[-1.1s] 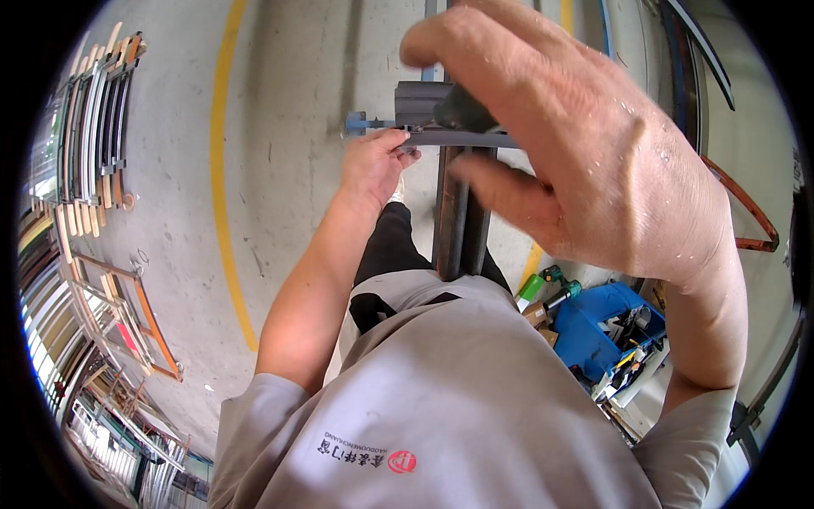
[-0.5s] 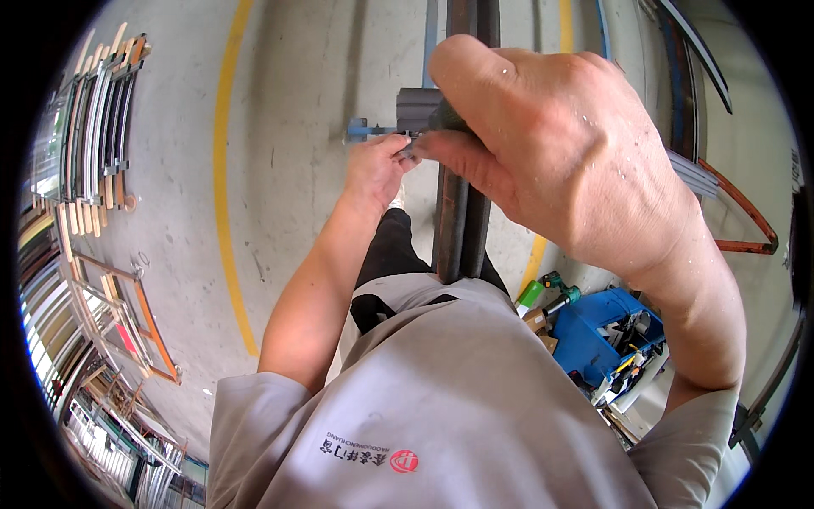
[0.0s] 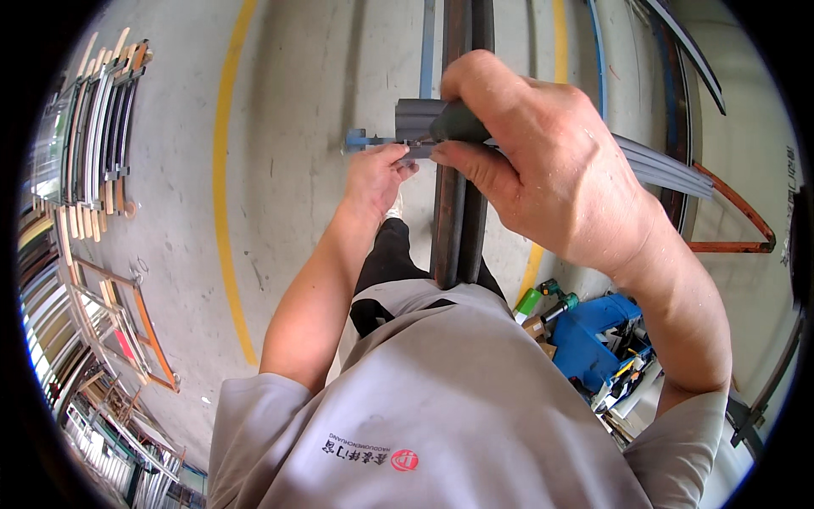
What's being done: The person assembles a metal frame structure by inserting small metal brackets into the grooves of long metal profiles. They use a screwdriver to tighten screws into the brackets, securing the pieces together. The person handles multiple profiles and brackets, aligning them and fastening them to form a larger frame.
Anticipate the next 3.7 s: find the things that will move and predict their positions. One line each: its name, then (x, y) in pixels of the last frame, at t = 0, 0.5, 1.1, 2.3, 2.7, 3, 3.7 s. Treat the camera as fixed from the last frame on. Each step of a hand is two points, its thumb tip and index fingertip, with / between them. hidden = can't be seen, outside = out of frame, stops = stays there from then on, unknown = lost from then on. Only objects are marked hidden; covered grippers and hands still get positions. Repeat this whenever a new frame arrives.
dark green and blue electric screwdriver: (466, 123) (527, 140) (543, 120) (523, 131) (524, 124) (522, 125) (486, 143)
right hand: (467, 151)/(456, 111) (449, 178)/(436, 122) (490, 126)/(525, 101) (504, 154)/(510, 113) (507, 145)/(513, 105) (515, 145)/(510, 113) (471, 167)/(467, 127)

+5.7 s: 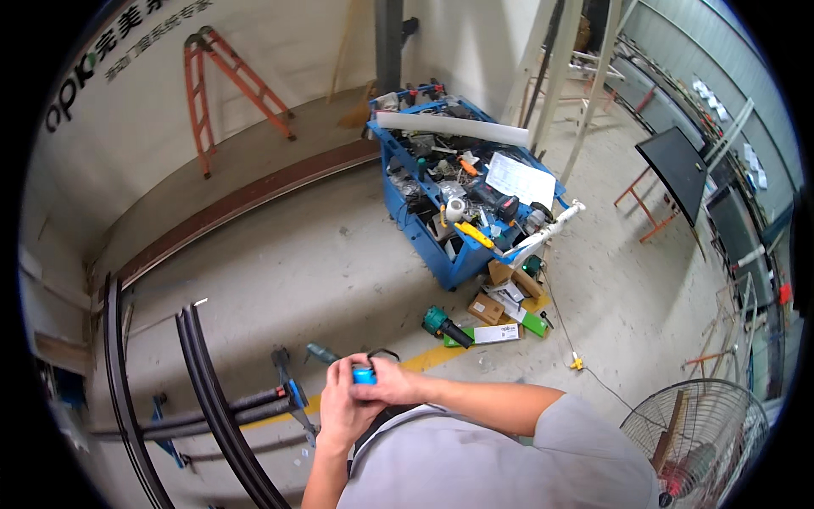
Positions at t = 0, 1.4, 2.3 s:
left hand: (380, 398)/(354, 359) (396, 456)/(401, 457) (263, 336)/(267, 338)
right hand: (348, 382)/(344, 371) (294, 242)/(289, 236) (318, 252)/(316, 250)

